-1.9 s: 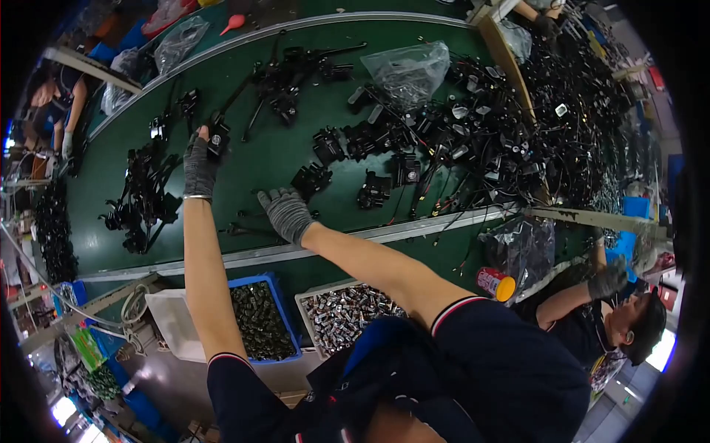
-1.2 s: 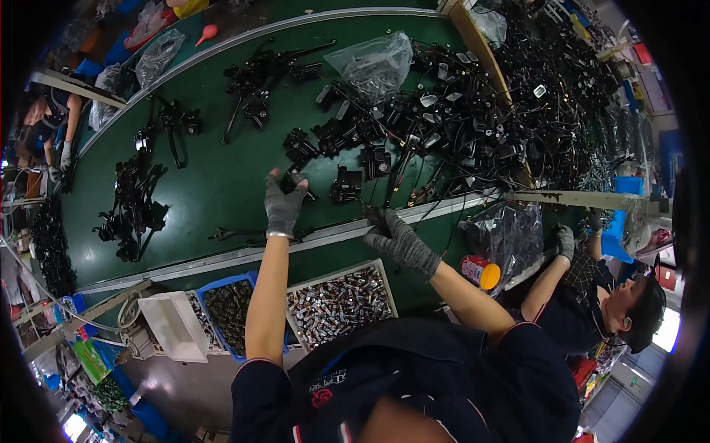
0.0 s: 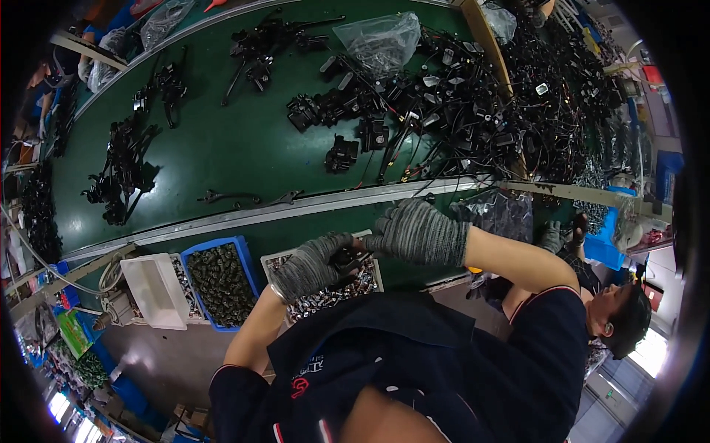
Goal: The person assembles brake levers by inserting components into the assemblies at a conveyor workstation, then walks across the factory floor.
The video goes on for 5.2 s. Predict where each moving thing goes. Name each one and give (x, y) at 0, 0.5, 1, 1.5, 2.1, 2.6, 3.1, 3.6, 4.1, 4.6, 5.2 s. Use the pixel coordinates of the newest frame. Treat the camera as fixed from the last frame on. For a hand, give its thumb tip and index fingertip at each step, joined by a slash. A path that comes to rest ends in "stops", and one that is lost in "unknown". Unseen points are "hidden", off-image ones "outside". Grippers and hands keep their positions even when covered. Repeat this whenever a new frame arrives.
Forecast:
black brake cylinder body: (348, 257) (353, 265) (319, 250) (345, 242) (347, 257) (326, 245) (216, 143) (257, 78) stops
black brake lever blade: (375, 238) (376, 232) (306, 173) (308, 173) (356, 220) (350, 219) (234, 104) (276, 36) stops
black brake cylinder body: (303, 112) (303, 112) (303, 112) (303, 112) (303, 112) (303, 112) (303, 112) (303, 112) (313, 107) (341, 201) (342, 217)
black brake lever blade: (280, 200) (280, 200) (280, 200) (280, 200) (280, 200) (280, 200) (264, 199) (334, 188) (368, 203) (356, 196) (390, 201)
left hand: (357, 273)/(359, 247) (355, 275)/(355, 246) (291, 230)/(320, 223) (317, 222)/(340, 209) (358, 248)/(360, 229) (310, 223)/(349, 223) (205, 132)/(208, 130) (306, 103)/(268, 89) (322, 109)/(297, 99) (314, 189)/(340, 181) (343, 217)/(345, 193)
right hand: (384, 249)/(365, 237) (385, 250)/(367, 236) (395, 185)/(391, 176) (346, 221)/(344, 212) (361, 252)/(362, 219) (339, 238)/(355, 228) (272, 202)/(270, 182) (347, 198)/(343, 188) (367, 213)/(368, 200) (345, 221)/(346, 180) (415, 161)/(403, 155)

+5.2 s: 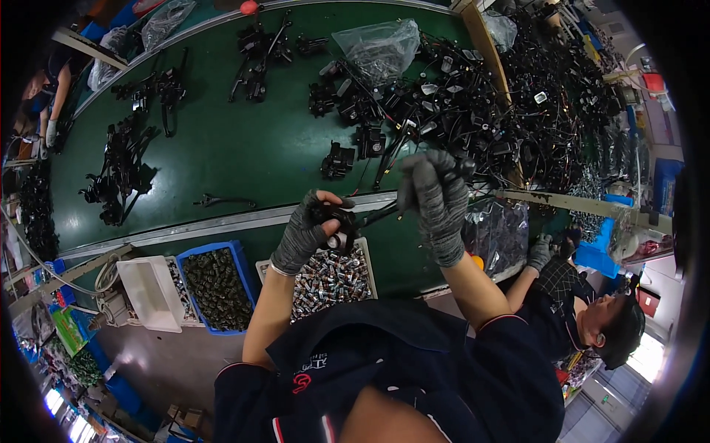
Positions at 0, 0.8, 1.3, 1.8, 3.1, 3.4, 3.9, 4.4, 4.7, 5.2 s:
black brake cylinder body: (336, 225) (315, 247) (311, 256) (300, 266) (324, 259) (323, 260) (330, 262) (348, 266) (346, 267) (362, 284)
black brake lever blade: (383, 210) (299, 173) (292, 191) (267, 208) (283, 199) (284, 201) (296, 199) (312, 202) (314, 199) (353, 215)
clear plastic bag of small parts: (378, 50) (375, 48) (373, 63) (413, 86) (393, 240) (409, 241) (406, 241) (405, 238) (413, 234) (413, 234)
left hand: (337, 225)/(340, 200) (291, 231)/(314, 221) (293, 239)/(305, 234) (274, 252)/(289, 242) (294, 249)/(308, 231) (295, 248)/(309, 231) (306, 249)/(316, 232) (311, 251)/(337, 233) (315, 252)/(343, 237) (351, 266)/(363, 251)
right hand: (409, 171)/(397, 165) (364, 50)/(369, 31) (380, 55)/(387, 56) (435, 72)/(440, 77) (395, 249)/(396, 236) (409, 275)/(402, 268) (408, 237)/(405, 220) (406, 245)/(405, 222) (414, 250)/(414, 237) (364, 277)/(361, 261)

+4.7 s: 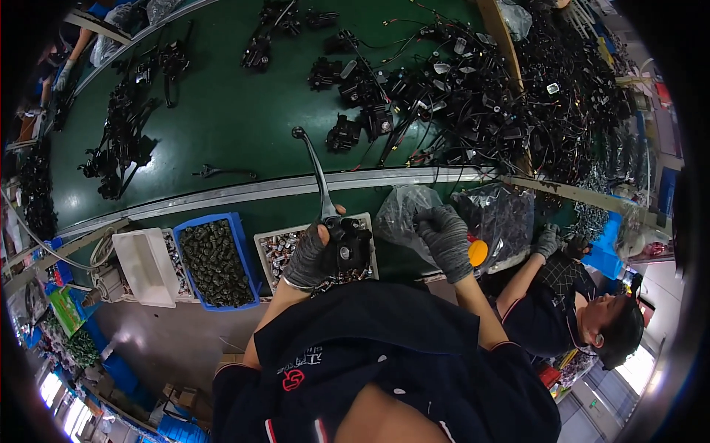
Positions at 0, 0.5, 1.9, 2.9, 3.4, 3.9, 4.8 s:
black brake cylinder body: (348, 244) (364, 262) (314, 244) (231, 113) (252, 49) hidden hidden
black brake lever blade: (318, 171) (358, 190) (343, 225) (240, 69) hidden hidden hidden
black brake cylinder body: (343, 133) (343, 133) (343, 133) (343, 133) (348, 135) (360, 169) (360, 259)
black brake lever blade: (223, 171) (223, 171) (223, 171) (236, 176) (391, 185) (389, 171) (402, 237)
left hand: (317, 226)/(347, 213) (353, 242)/(366, 228) (298, 222)/(331, 227) (217, 110)/(223, 107) (358, 148)/(347, 120) (329, 190)/(323, 171) (368, 283)/(374, 251)
right hand: (420, 231)/(420, 218) (367, 254)/(364, 237) (330, 240)/(353, 224) (245, 181)/(242, 173) (380, 215)/(376, 215) (383, 179)/(364, 180) (389, 254)/(376, 245)

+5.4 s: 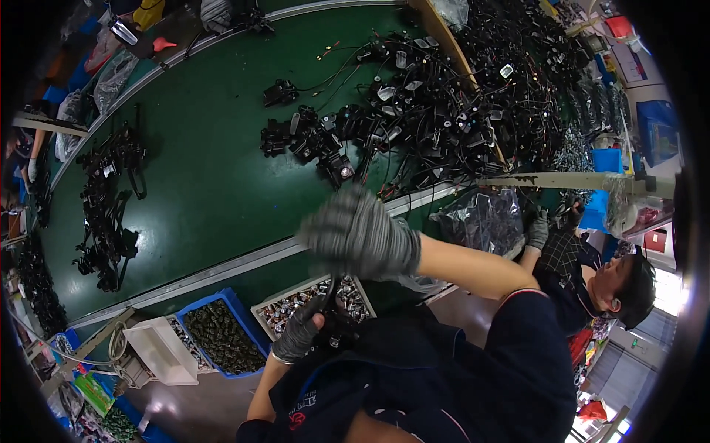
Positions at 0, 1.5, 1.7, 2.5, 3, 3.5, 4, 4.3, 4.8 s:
black brake cylinder body: (338, 327) (317, 310) (321, 311) (317, 309) (323, 305) (321, 306) (323, 305) (317, 311) (313, 311)
black brake lever blade: (334, 282) (275, 258) (276, 262) (275, 258) (284, 254) (278, 255) (285, 253) (274, 263) (262, 262)
black brake body with wire: (280, 93) (280, 93) (280, 93) (280, 93) (280, 93) (280, 93) (280, 93) (288, 91) (316, 93)
black brake body with wire: (304, 125) (304, 125) (304, 125) (304, 125) (315, 130) (331, 112) (331, 112) (331, 112) (344, 89)
left hand: (319, 317)/(338, 297) (294, 312)/(307, 290) (296, 313)/(305, 292) (297, 304)/(306, 288) (304, 297)/(308, 281) (298, 303)/(306, 282) (300, 300)/(315, 281) (295, 308)/(308, 288) (283, 309)/(301, 289)
right hand: (320, 267)/(307, 237) (249, 192)/(249, 171) (268, 122)/(259, 98) (338, 113)/(346, 84) (334, 148)/(341, 120) (354, 109)/(354, 89) (337, 64)/(337, 52) (287, 121)/(276, 89) (351, 124)/(336, 95)

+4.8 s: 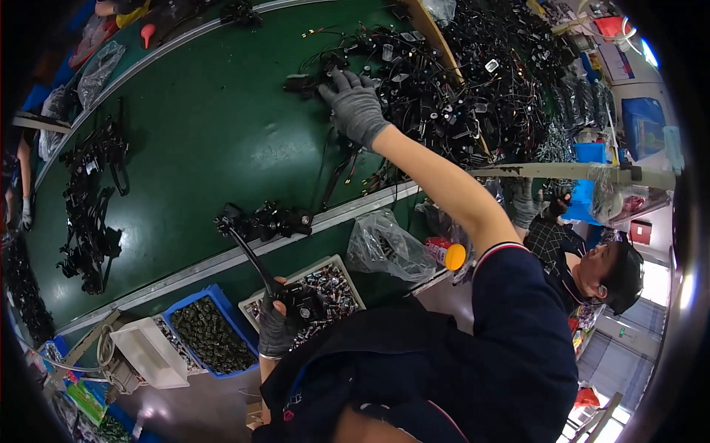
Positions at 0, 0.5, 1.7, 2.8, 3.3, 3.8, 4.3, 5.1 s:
black brake cylinder body: (304, 305) (305, 316) (333, 318) (345, 316) (350, 314) (318, 311) (315, 320) (292, 302)
black brake lever blade: (251, 256) (254, 262) (291, 269) (321, 238) (338, 235) (355, 279) (350, 293) (323, 279)
left hand: (274, 303)/(290, 283) (280, 315)/(291, 294) (316, 326)/(325, 297) (334, 306)/(345, 281) (347, 301)/(350, 274) (308, 306)/(314, 278) (301, 302)/(328, 295) (289, 279)/(312, 269)
right hand: (337, 115)/(322, 86) (380, 173)/(377, 159) (378, 255)/(372, 244) (358, 304)/(350, 294) (359, 310)/(349, 292) (345, 319)/(346, 284) (346, 325)/(353, 292) (327, 300)/(326, 267)

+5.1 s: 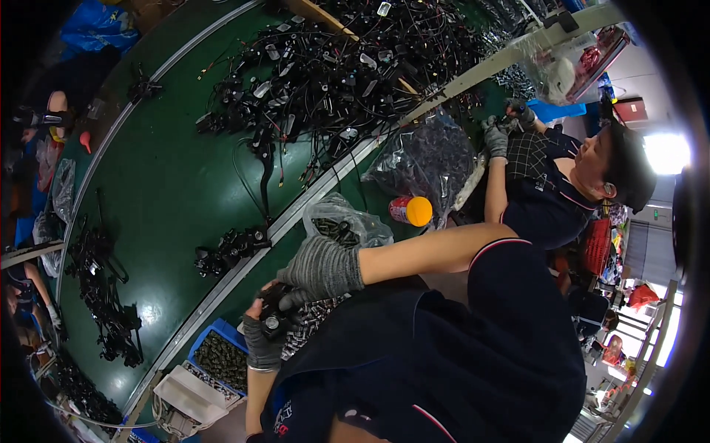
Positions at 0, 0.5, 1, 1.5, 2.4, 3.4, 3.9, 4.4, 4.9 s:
black brake cylinder body: (274, 315) (153, 171) (129, 181) stops
black brake lever blade: (294, 285) (148, 144) (130, 146) stops
black brake cylinder body: (209, 261) (209, 261) (209, 261) (209, 261) (209, 261) (209, 261) (209, 261) (220, 296) (252, 309)
black brake cylinder body: (253, 239) (253, 239) (253, 239) (253, 239) (253, 239) (253, 239) (259, 227) (162, 177) (204, 179)
black brake lever blade: hidden (318, 171) (313, 189) (299, 163) (286, 207) (331, 227) hidden hidden hidden
left hand: (251, 297)/(272, 281) (157, 181)/(159, 178) (300, 167)/(291, 157) (287, 208)/(273, 191) (253, 255)/(237, 238) (262, 243)/(237, 227) (256, 269)/(243, 261) (200, 308)/(203, 284) (231, 318)/(226, 300)
right hand: (289, 304)/(282, 274) (332, 167)/(330, 158) (323, 202)/(315, 195) (317, 169)/(312, 161) (304, 163)/(303, 175) (306, 223)/(306, 215) (267, 233)/(261, 216) (172, 175)/(170, 171) (209, 187)/(208, 186)

